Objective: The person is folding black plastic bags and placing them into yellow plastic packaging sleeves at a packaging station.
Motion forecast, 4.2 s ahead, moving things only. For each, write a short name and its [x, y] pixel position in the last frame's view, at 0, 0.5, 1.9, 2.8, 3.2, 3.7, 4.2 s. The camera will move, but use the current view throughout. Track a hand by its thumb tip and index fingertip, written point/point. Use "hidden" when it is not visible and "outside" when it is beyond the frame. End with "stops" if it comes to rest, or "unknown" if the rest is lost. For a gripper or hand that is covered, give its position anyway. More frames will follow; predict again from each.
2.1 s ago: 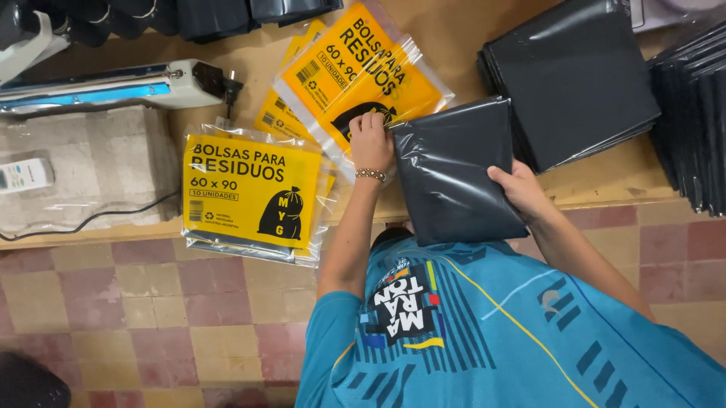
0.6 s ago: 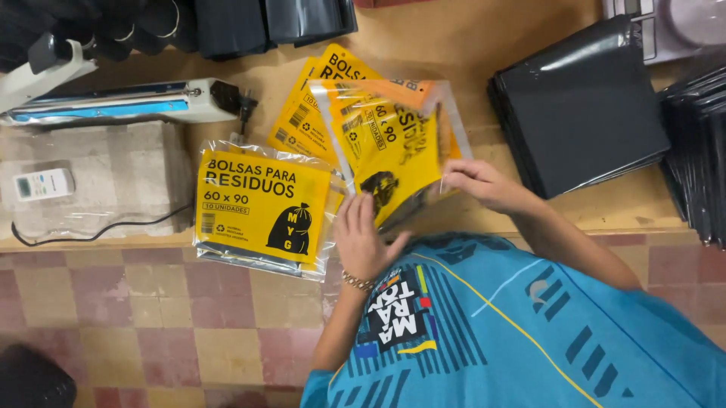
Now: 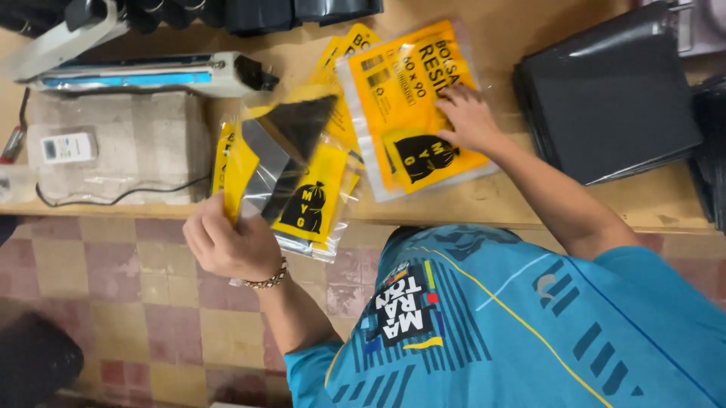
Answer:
folded black plastic bag: [610, 96] [610, 96] [533, 163] [512, 191] [490, 208] [487, 209] [461, 192]
yellow packaging sleeve: [276, 159] [285, 168] [279, 173] stops
yellow packaging sleeve: [417, 108] [417, 108] [419, 102] [425, 89] [426, 91] [429, 94] [419, 94]
left hand: [214, 207]/[222, 192] [329, 189]/[326, 180] [435, 160]/[430, 150] [440, 141]/[438, 132] [440, 138]/[438, 134] [441, 136]/[437, 141] [429, 146]/[433, 142]
right hand: [438, 134]/[436, 104] [556, 149]/[575, 123] [573, 162]/[570, 155] [555, 197]/[556, 191] [527, 217]/[527, 212] [520, 214]/[520, 208] [474, 169]/[490, 152]

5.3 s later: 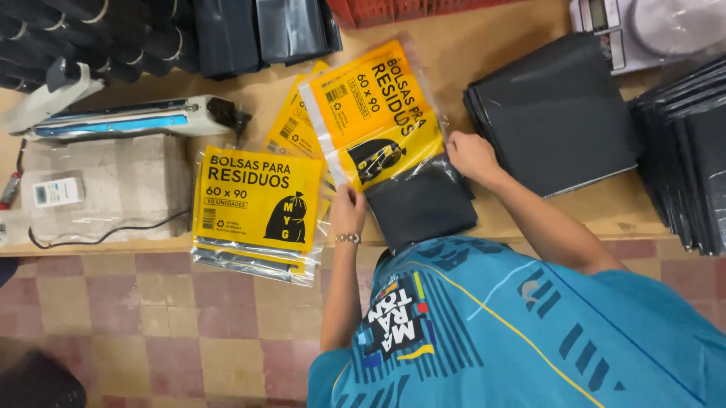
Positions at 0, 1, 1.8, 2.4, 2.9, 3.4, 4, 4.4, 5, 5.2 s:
folded black plastic bag: [552, 116] [552, 116] [552, 116] [549, 129] [474, 191] [486, 181] [450, 224] [423, 222] [403, 201] [403, 203]
yellow packaging sleeve: [380, 119] [216, 230] [248, 181] [237, 191] stops
yellow packaging sleeve: hidden [375, 121] [375, 121] [375, 121] [375, 121] [371, 120] [385, 107] [383, 113] [376, 111] [377, 118]
left hand: [360, 193]/[355, 196] [309, 203]/[303, 193] [319, 198]/[281, 182] [419, 147]/[424, 147] [442, 180]/[445, 168] [388, 171]/[387, 165] [397, 164]/[399, 166] [409, 183]/[399, 163] [344, 186]/[339, 180] [344, 197]/[343, 195]
right hand: [450, 144]/[452, 148] [405, 186]/[395, 180] [512, 176]/[517, 142] [516, 179]/[507, 158] [487, 194]/[520, 144] [513, 179]/[512, 181] [479, 231]/[482, 237] [447, 223]/[451, 227] [437, 140]/[439, 142] [441, 151]/[442, 156]

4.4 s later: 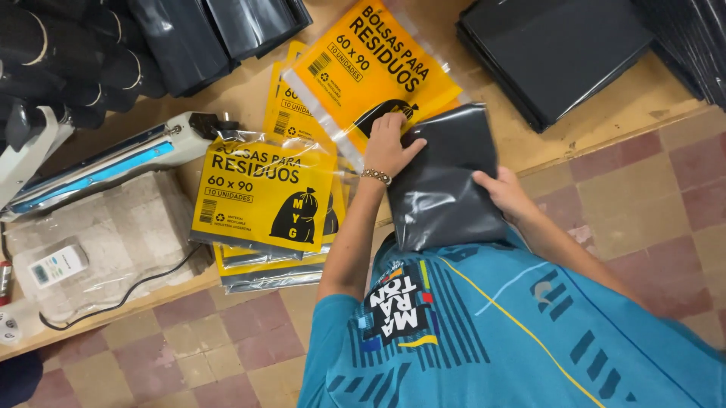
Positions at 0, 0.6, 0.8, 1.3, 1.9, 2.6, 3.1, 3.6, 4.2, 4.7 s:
folded black plastic bag: [445, 179] [417, 165] [418, 167] [430, 171] [271, 176] hidden hidden hidden hidden hidden
folded black plastic bag: [556, 51] [556, 51] [556, 51] [556, 51] [556, 51] [542, 52] [499, 134] [493, 118] [482, 160] [473, 165]
yellow packaging sleeve: [372, 77] [363, 79] [366, 85] [394, 119] [268, 178] [314, 154] stops
yellow packaging sleeve: hidden hidden hidden hidden [400, 73] [400, 73] [400, 73] [379, 66] [387, 59] [396, 57]
left hand: [422, 141]/[405, 124] [355, 166]/[349, 162] [358, 179]/[356, 176] [395, 199]/[378, 189] [224, 248]/[217, 238] [429, 81]/[423, 85] [423, 135]/[421, 118] [406, 138]/[398, 121] [408, 124]/[404, 116] [405, 112]/[406, 114]
right hand: [473, 170]/[477, 173] [435, 90]/[436, 92] [443, 99]/[446, 105] [459, 126]/[467, 124] [512, 91]/[522, 58] [501, 150]/[483, 139] [513, 116]/[509, 106] [532, 110]/[536, 106] [518, 153]/[522, 158] [506, 162]/[511, 170]

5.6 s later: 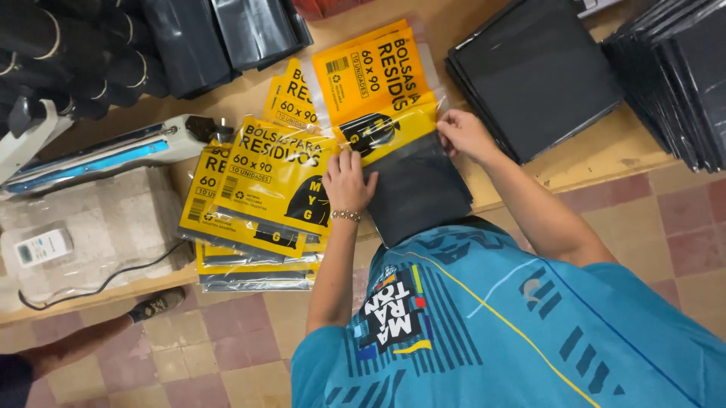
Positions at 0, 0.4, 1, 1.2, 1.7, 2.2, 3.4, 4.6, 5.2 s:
yellow packaging sleeve: [208, 195] [208, 195] [208, 195] [208, 195] [208, 195] [208, 195] [208, 195] [217, 238] [294, 188]
yellow packaging sleeve: [278, 176] [278, 176] [278, 176] [278, 176] [278, 176] [278, 176] [334, 196] [266, 199] [335, 156]
yellow packaging sleeve: [380, 93] [410, 99] [406, 100] [407, 111] [402, 124] [282, 233] [327, 183] [250, 194] [340, 149]
left hand: [374, 175]/[357, 153] [374, 174]/[358, 177] [367, 159]/[351, 152] [368, 188]/[359, 185] [377, 216]/[361, 202] [355, 157]/[334, 123] [331, 147]/[320, 132] [235, 198]/[223, 187] [227, 212]/[217, 209]
right hand: [437, 122]/[437, 125] [471, 154]/[477, 163] [460, 143]/[462, 140] [469, 159]/[472, 156] [457, 118]/[454, 123] [406, 149]/[413, 159] [411, 197]/[412, 204] [320, 241]/[322, 217] [363, 169]/[361, 158]

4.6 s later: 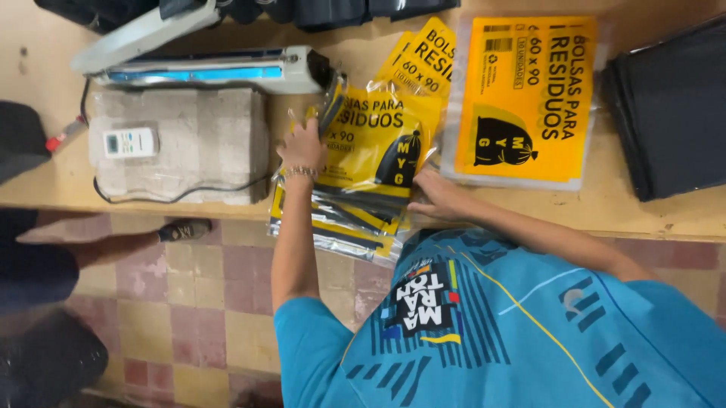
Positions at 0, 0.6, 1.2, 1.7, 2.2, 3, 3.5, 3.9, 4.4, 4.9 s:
yellow packaging sleeve: hidden [387, 188] [387, 188] [352, 174] [365, 187] [369, 195] [375, 195] [388, 197] outside hidden
yellow packaging sleeve: [354, 176] [489, 131] hidden hidden hidden hidden hidden hidden hidden hidden
yellow packaging sleeve: [365, 153] [482, 125] hidden hidden hidden hidden hidden hidden hidden hidden
yellow packaging sleeve: [372, 142] [503, 115] hidden hidden hidden hidden hidden hidden hidden hidden
stack of filled yellow packs: [335, 227] [335, 227] [335, 227] [348, 198] [357, 201] [363, 205] [369, 202] [367, 207] outside hidden
left hand: [324, 144]/[314, 129] [411, 148]/[415, 140] [309, 126]/[288, 111] [318, 172]/[293, 172] [315, 182]/[299, 177] [321, 181]/[304, 176] [320, 186]/[314, 177] [415, 264]/[409, 267] unknown
right hand: [404, 212]/[410, 188] [470, 150]/[472, 139] outside [398, 190]/[386, 163] [413, 228]/[379, 209] [403, 233]/[377, 227] [408, 238]/[387, 215] [428, 194]/[415, 169] outside [618, 136]/[646, 100]

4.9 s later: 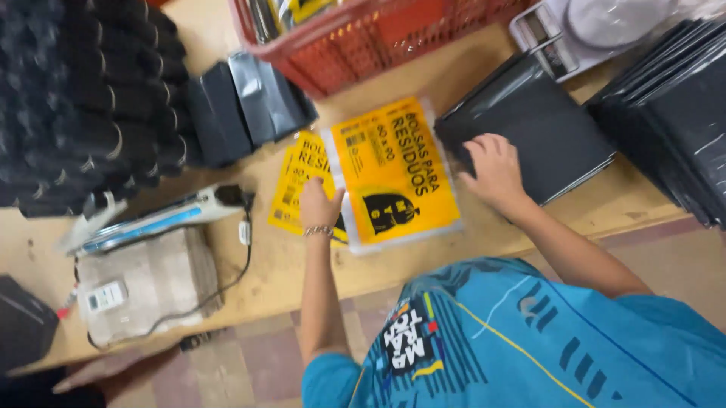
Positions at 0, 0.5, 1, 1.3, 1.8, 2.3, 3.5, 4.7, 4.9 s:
folded black plastic bag: [531, 130] [531, 130] [531, 130] [530, 137] [464, 208] [477, 202] [416, 228] [306, 236] [246, 251]
yellow packaging sleeve: [395, 172] [387, 168] [331, 187] [333, 185] [335, 182] [331, 180] [327, 181] [265, 266] [196, 288]
stack of empty yellow sleeves: [395, 176] [384, 172] [321, 195] [297, 205] [297, 205] [297, 205] [297, 205] [336, 198] [338, 196]
left hand: [342, 189]/[321, 181] [343, 170]/[340, 178] [302, 217]/[281, 222] [383, 229]/[373, 222] [372, 206]/[373, 208] [371, 204]/[371, 205] [339, 245]/[328, 237] [250, 289]/[241, 288] [196, 332]/[201, 332]
right hand: [464, 177]/[467, 145] [487, 176]/[484, 151] [496, 166]/[487, 143] [471, 202]/[452, 182] [450, 210]/[459, 172] [461, 201]/[457, 192] [392, 172]/[397, 175] [369, 201]/[355, 177] [363, 196]/[344, 158]

